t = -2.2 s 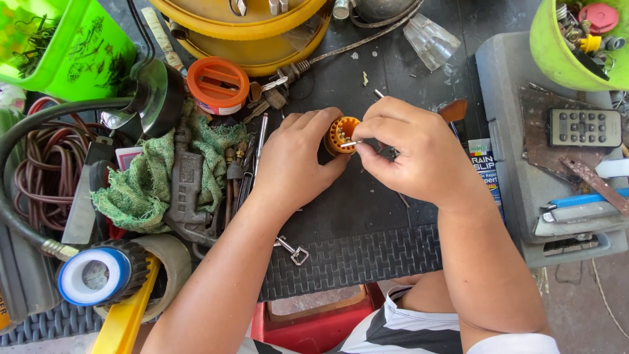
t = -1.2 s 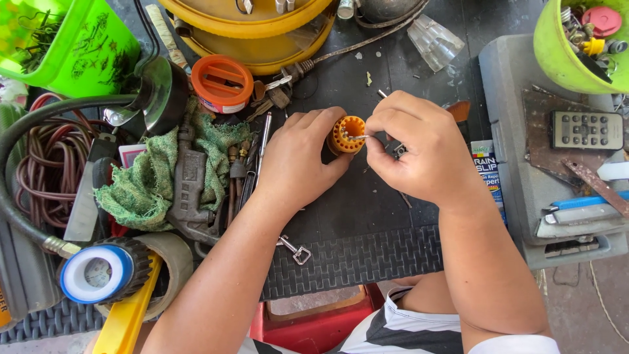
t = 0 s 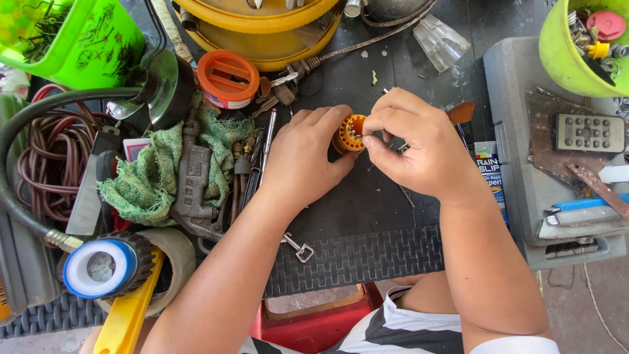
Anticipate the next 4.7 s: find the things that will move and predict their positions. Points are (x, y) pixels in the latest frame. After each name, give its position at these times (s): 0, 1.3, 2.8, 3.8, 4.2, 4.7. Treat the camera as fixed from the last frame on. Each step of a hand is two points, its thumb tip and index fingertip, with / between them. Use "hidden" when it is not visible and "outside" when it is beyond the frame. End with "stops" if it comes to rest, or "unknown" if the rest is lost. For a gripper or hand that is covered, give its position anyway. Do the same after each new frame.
small silver screwdriver bit: hidden (395, 114) (358, 137) hidden hidden hidden
right hand: (364, 130)/(362, 137) (405, 118)/(396, 110) (364, 130)/(360, 131) (365, 135)/(356, 129) (413, 99)/(400, 94) (388, 99)/(392, 86)

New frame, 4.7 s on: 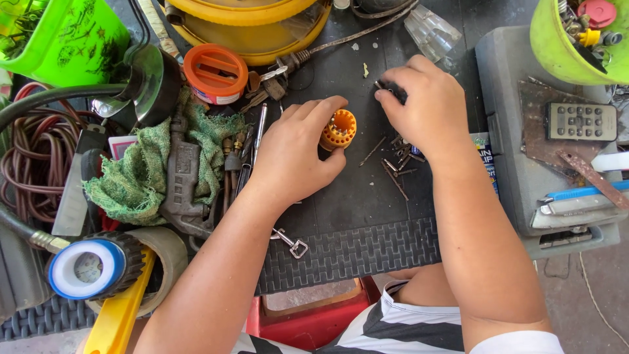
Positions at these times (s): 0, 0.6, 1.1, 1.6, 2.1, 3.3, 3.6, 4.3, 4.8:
small silver screwdriver bit: (378, 86) (379, 88) (350, 130) (351, 129) (351, 130) hidden hidden hidden hidden
small silver screwdriver bit: hidden hidden hidden hidden hidden hidden (396, 114) (359, 129) (353, 128)
right hand: (381, 92)/(385, 79) (386, 93)/(377, 89) (363, 128)/(348, 130) (360, 134)/(347, 94) (363, 133)/(348, 118) (405, 120)/(396, 117) (403, 117)/(398, 114) (364, 125)/(354, 123) (360, 118)/(351, 123)

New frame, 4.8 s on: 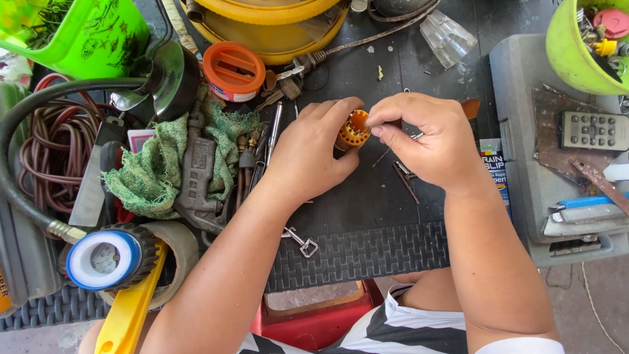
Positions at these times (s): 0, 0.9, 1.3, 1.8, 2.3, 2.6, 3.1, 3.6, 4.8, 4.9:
small silver screwdriver bit: (403, 101) (403, 101) (403, 101) (403, 101) (405, 103) (385, 110) (369, 123) (368, 123) (364, 125) (363, 125)
left hand: (355, 154)/(359, 104) (356, 155)/(359, 105) (355, 155)/(358, 105) (350, 151)/(360, 108) (343, 149)/(365, 93) (350, 143)/(362, 90) stops
right hand: (376, 120)/(367, 123) (374, 123)/(369, 129) (379, 124)/(370, 130) (411, 104)/(406, 83) (415, 107)/(410, 106) (394, 115)/(381, 102) (377, 119)/(368, 120) (369, 125)/(367, 111) (372, 119)/(368, 125) (371, 119)/(369, 126)

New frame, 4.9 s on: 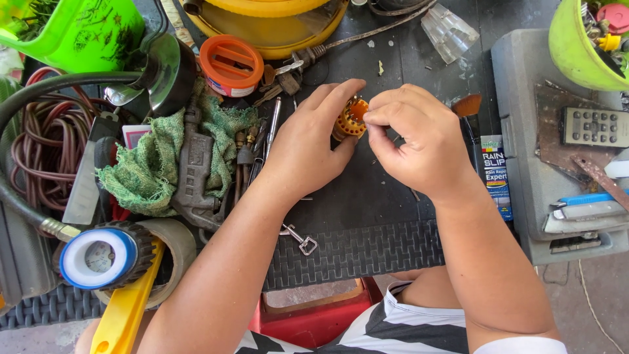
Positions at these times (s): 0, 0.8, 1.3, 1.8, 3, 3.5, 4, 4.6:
small silver screwdriver bit: hidden hidden hidden hidden (404, 138) (382, 118) (369, 116) (373, 115)
right hand: (373, 115)/(371, 121) (390, 113)/(379, 107) (391, 151)/(383, 156) (394, 149)/(385, 152) (416, 135)/(409, 141) (396, 112)/(379, 115) (380, 119)/(373, 95) (377, 118)/(377, 97)

